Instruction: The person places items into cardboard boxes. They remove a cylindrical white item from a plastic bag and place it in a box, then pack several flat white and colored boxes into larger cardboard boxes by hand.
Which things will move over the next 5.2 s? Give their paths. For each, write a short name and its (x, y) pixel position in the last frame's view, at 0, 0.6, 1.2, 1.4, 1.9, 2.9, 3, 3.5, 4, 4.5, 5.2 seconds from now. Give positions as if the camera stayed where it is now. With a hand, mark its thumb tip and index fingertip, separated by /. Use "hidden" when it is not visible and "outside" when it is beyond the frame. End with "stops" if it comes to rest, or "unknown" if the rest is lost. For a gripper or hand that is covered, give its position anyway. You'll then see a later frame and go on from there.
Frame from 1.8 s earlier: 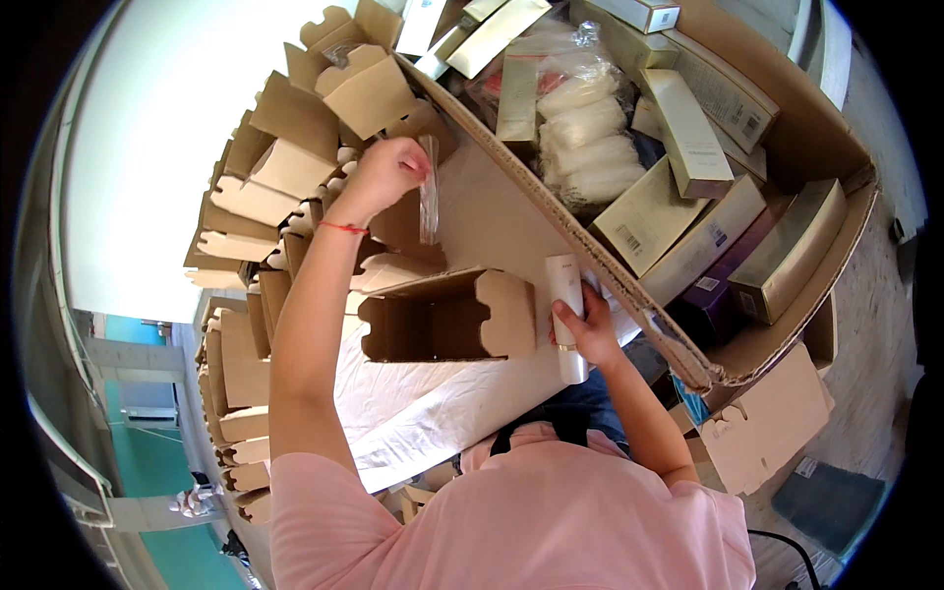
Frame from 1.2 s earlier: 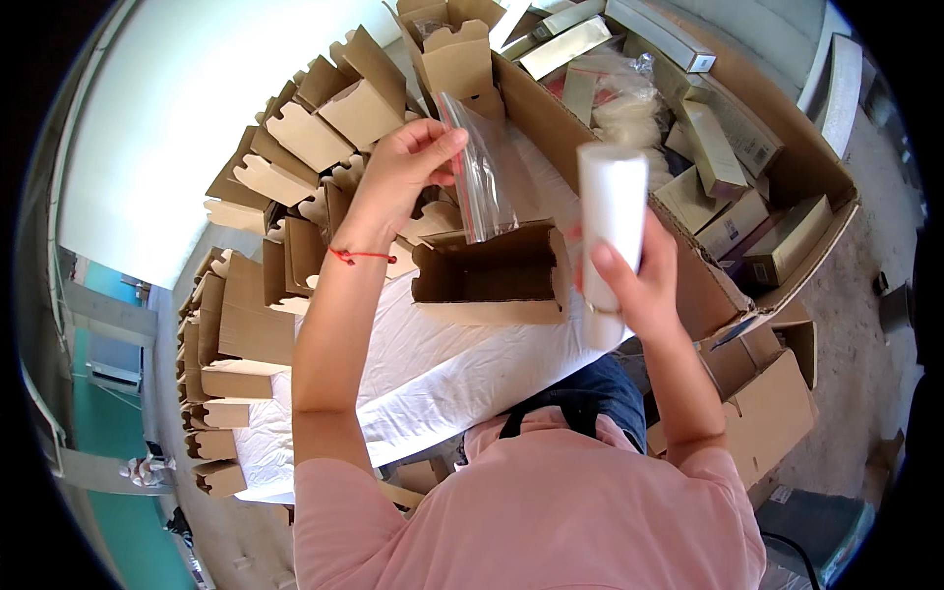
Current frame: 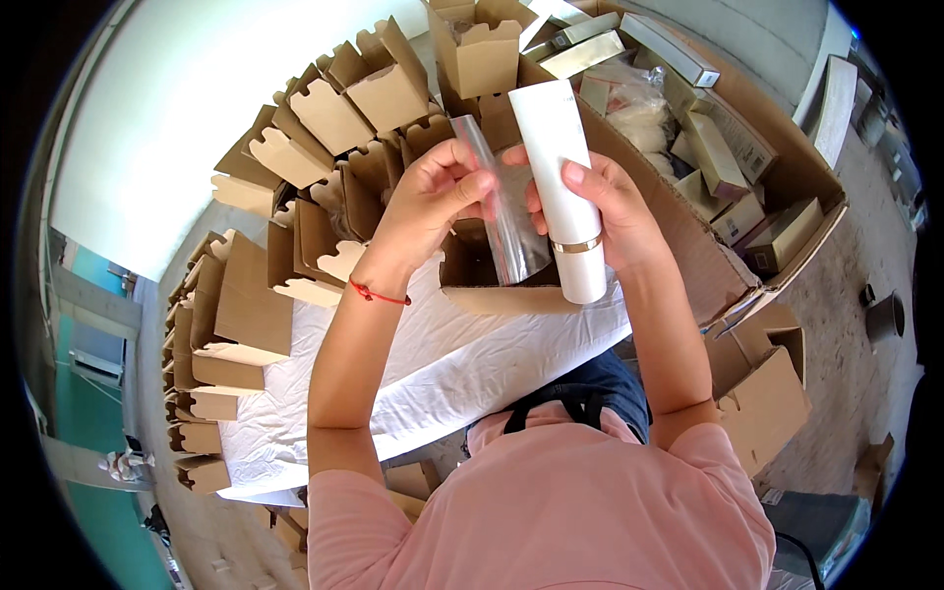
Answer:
white cosmetic tube with gold band: (559, 192) (546, 195) (548, 196) (556, 187) (549, 205) (597, 213) (596, 207) (540, 262) (491, 309) (491, 309) (455, 308)
small clear zip bag: (499, 206) (491, 185) (479, 204) (483, 183) (492, 222) (519, 212) (512, 194) (495, 157) (488, 194) (464, 233) (404, 302)
left hand: (493, 179)/(481, 178) (497, 177)/(486, 179) (507, 172)/(496, 172) (506, 175)/(507, 173) (512, 181)/(503, 184) (519, 174)/(521, 187) (500, 165)/(499, 176) (482, 180)/(474, 184) (500, 226)/(493, 222) (396, 235)/(392, 232) (374, 304)/(373, 298)
right hand: (561, 170)/(517, 165) (539, 178)/(511, 167) (546, 184)/(516, 176) (550, 170)/(526, 166) (548, 199)/(525, 187) (625, 202)/(551, 174) (605, 220)/(550, 187) (476, 329)/(456, 308) (498, 231)/(501, 230) (518, 242)/(525, 239) (518, 349)/(504, 299)

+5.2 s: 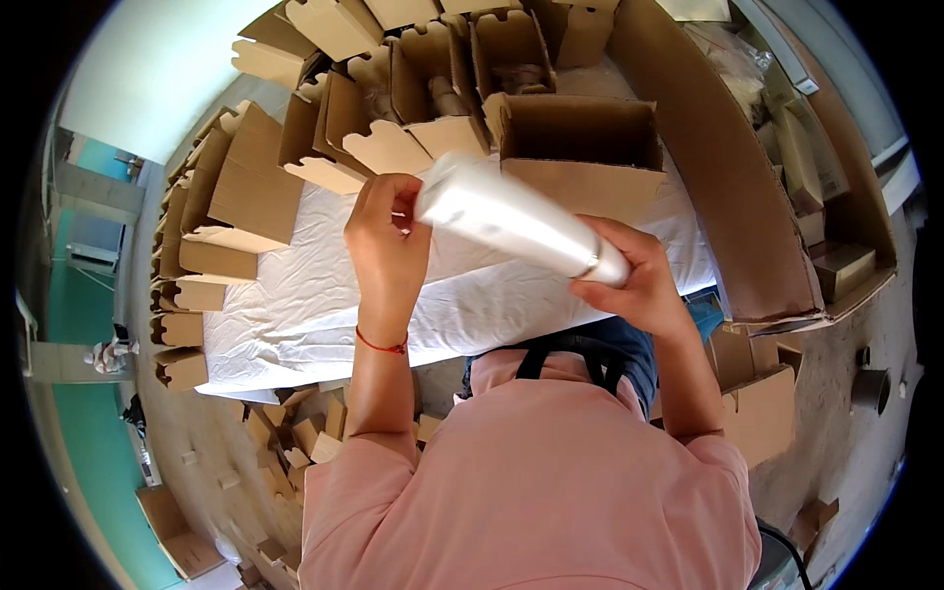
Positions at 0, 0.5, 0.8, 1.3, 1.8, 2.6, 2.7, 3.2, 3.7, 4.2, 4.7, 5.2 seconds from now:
white cosmetic tube with gold band: (519, 221) (493, 208) (488, 207) (517, 231) (551, 291) (553, 314) (542, 310) (529, 311) (552, 347) (552, 338) (536, 327) (534, 332)
small clear zip bag: (450, 199) (445, 188) (505, 225) (510, 230) (542, 290) (540, 320) (533, 302) (524, 301) (535, 342) (551, 325) (551, 315) (545, 319)
left hand: (411, 195)/(412, 187) (484, 222)/(480, 215) (541, 291)/(559, 239) (530, 236)/(528, 195) (477, 258)/(525, 202) (534, 262)/(550, 223) (516, 253)/(535, 209) (500, 265)/(518, 201) (538, 284)/(540, 282) (542, 273)/(540, 262) (511, 256)/(515, 252) (520, 260)/(524, 251)
right hand: (574, 287)/(572, 225) (539, 254)/(544, 177) (543, 248)/(549, 201) (558, 236)/(566, 168) (580, 272)/(596, 259) (559, 260)/(574, 246) (566, 260)/(586, 238) (581, 241)/(578, 236) (546, 325)/(554, 308) (580, 284)/(581, 282) (580, 273)/(584, 265) (558, 275)/(560, 271)

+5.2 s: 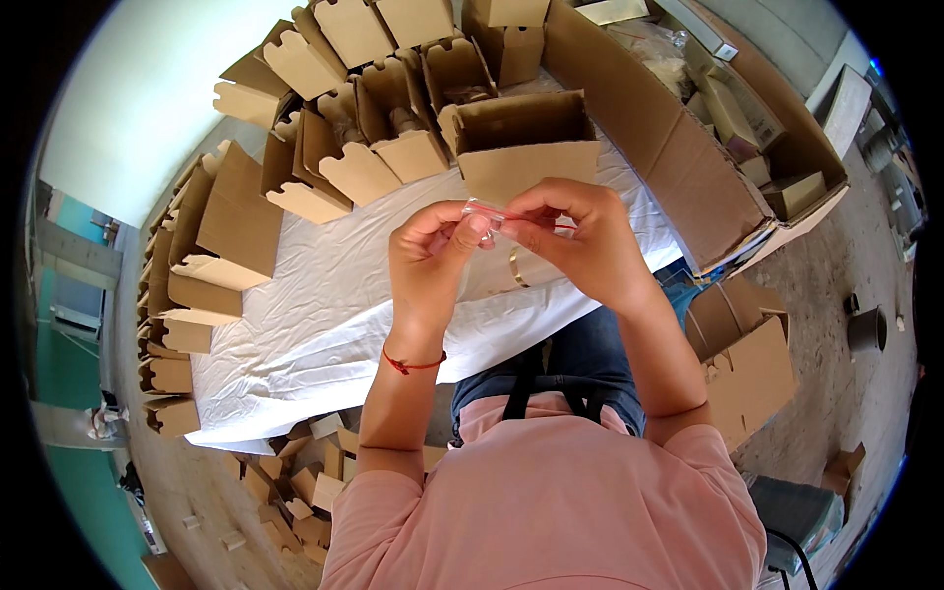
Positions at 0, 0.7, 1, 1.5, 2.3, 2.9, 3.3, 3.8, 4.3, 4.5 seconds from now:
white cosmetic tube with gold band: (501, 271) (492, 274) (537, 252) (519, 144) hidden hidden hidden hidden hidden hidden
small clear zip bag: (507, 254) (500, 259) (545, 242) (543, 130) (511, 160) hidden hidden hidden hidden hidden
narrow open cardboard box: (521, 145) (521, 145) (521, 145) (521, 145) (489, 162) (256, 279) (263, 232) (270, 201) stops
left hand: (480, 220)/(482, 215) (484, 235)/(470, 208) (530, 283)/(534, 199) (521, 155)/(517, 135) (490, 207)/(456, 208) (257, 275)/(252, 287) (265, 218)/(261, 227) (270, 177)/(264, 165) (500, 272)/(505, 264) (505, 263)/(511, 254)
right hand: (515, 227)/(516, 223) (534, 235)/(533, 229) (569, 213)/(568, 201) (629, 212)/(630, 197) (595, 240)/(589, 230) (599, 239)/(591, 229) (599, 245)/(593, 234) (589, 250)/(587, 239) (703, 199)/(701, 179) (710, 55)/(706, 40)

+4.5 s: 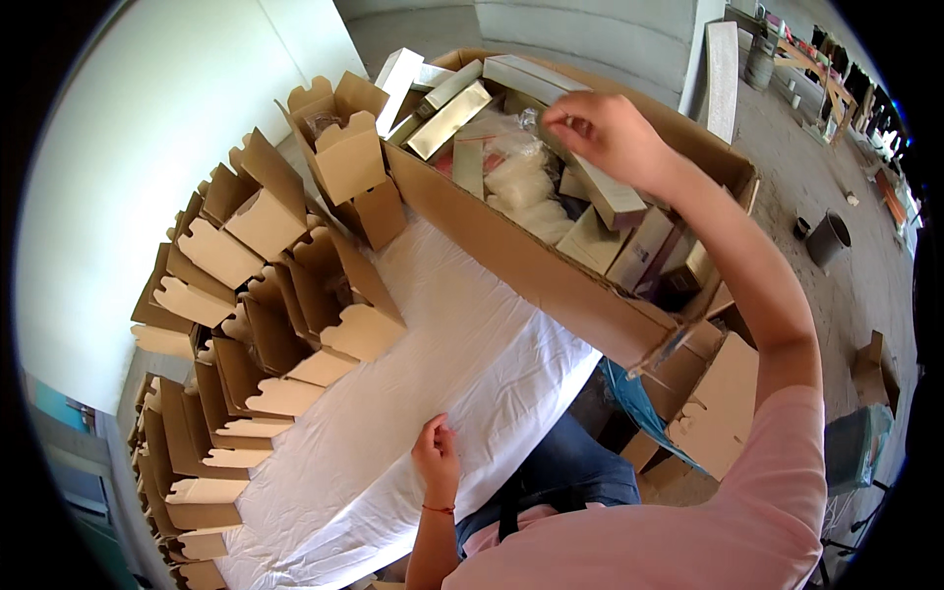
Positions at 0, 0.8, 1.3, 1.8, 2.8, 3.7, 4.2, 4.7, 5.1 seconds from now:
wide open cardboard box: (183, 497) (183, 497) (183, 497) (183, 497) (183, 497) (183, 497) (187, 507) (217, 577) (241, 579)
shiny gold carton: (448, 119) (448, 119) (451, 123) (480, 65) hidden hidden hidden hidden hidden
large crumpled clear plastic bag: (504, 137) (504, 118) (543, 122) stops
left hand: (444, 428)/(447, 417) (460, 430)/(462, 419) (460, 430)/(463, 421) (463, 429)/(465, 419) (484, 417)/(481, 406) (277, 463)/(262, 460) (203, 519)/(195, 514) outside outside
right hand: (565, 143)/(555, 125) (522, 135)/(523, 121) (451, 147)/(438, 139) (483, 71)/(501, 50) (469, 126)/(463, 100) (419, 170)/(407, 150) (414, 435)/(398, 424) (419, 440)/(408, 437) (421, 442)/(410, 438)

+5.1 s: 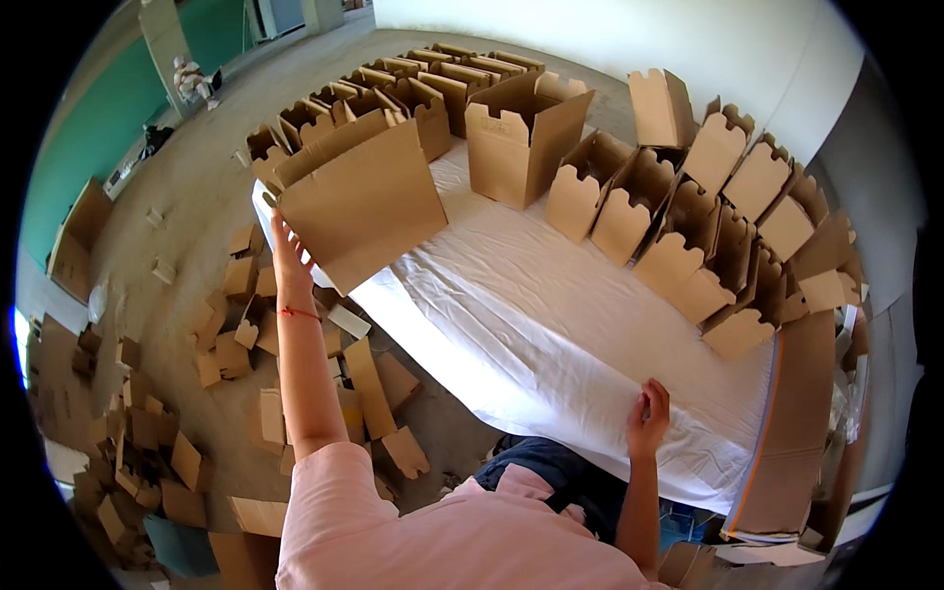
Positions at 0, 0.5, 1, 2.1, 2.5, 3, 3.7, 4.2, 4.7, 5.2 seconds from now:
wide open cardboard box: (358, 204) (408, 212) (728, 368) (739, 374) (736, 387) (737, 403) (713, 390) (733, 408) (736, 408) (740, 421)
left hand: (276, 211)/(294, 215) (297, 254)/(301, 246) (623, 315)/(620, 320) (693, 350)/(727, 310) (696, 342)/(728, 300) (706, 348)/(723, 315) (694, 312)/(706, 296) (713, 330)/(723, 316) (715, 330)/(723, 317) (715, 346)/(728, 331)
right hand: (644, 398)/(645, 387) (644, 398)/(646, 387) (764, 457)/(763, 422) (731, 397)/(767, 365) (729, 412)/(764, 378) (704, 462)/(743, 413) (844, 431)/(858, 422) (810, 472)/(824, 467) (775, 480)/(788, 448) (770, 466)/(777, 445)

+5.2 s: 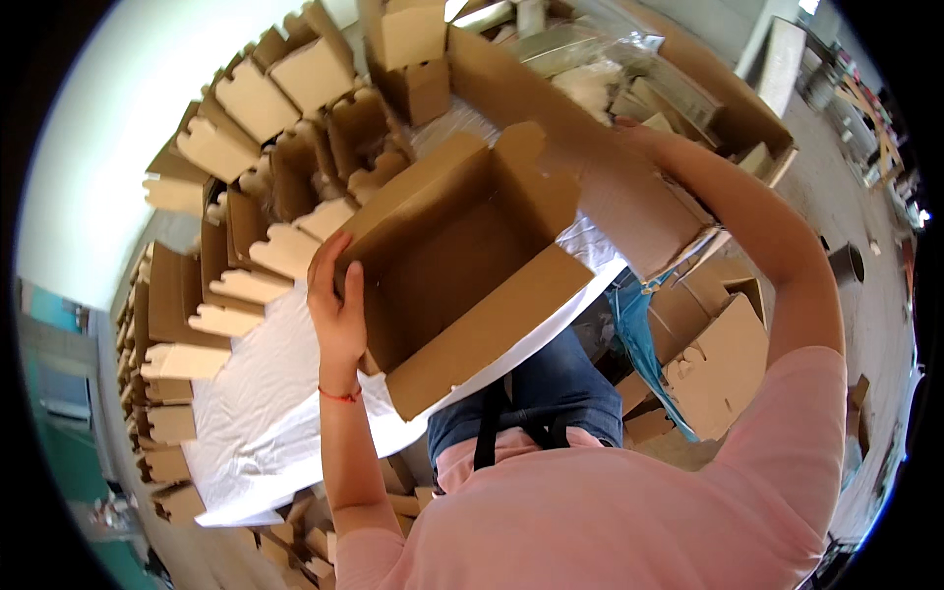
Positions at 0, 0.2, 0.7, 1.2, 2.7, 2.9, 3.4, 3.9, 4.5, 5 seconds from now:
gold carton with barcode: hidden hidden (648, 133) (642, 70) (419, 256) (437, 243) stops
long pale gold carton: (659, 108) (659, 108) (659, 108) (659, 108) (659, 108) (659, 108) (668, 103) (679, 101) (455, 250) (460, 284)
left hand: (352, 267)/(346, 238) (349, 269)/(344, 239) (345, 270)/(339, 242) (349, 268)/(344, 238) (364, 258)/(358, 227) (354, 254)/(351, 224) (349, 254)/(346, 226) (357, 250)/(354, 224) (349, 248)/(353, 228) (360, 249)/(356, 226)
right hand: (616, 169)/(597, 146) (613, 163)/(592, 144) (608, 180)/(589, 168) (633, 58)/(642, 31) (458, 232)/(462, 229) (468, 160)/(478, 133) (688, 125)/(702, 118) (703, 128)/(716, 119) (470, 216)/(495, 211) (501, 272)/(502, 240)

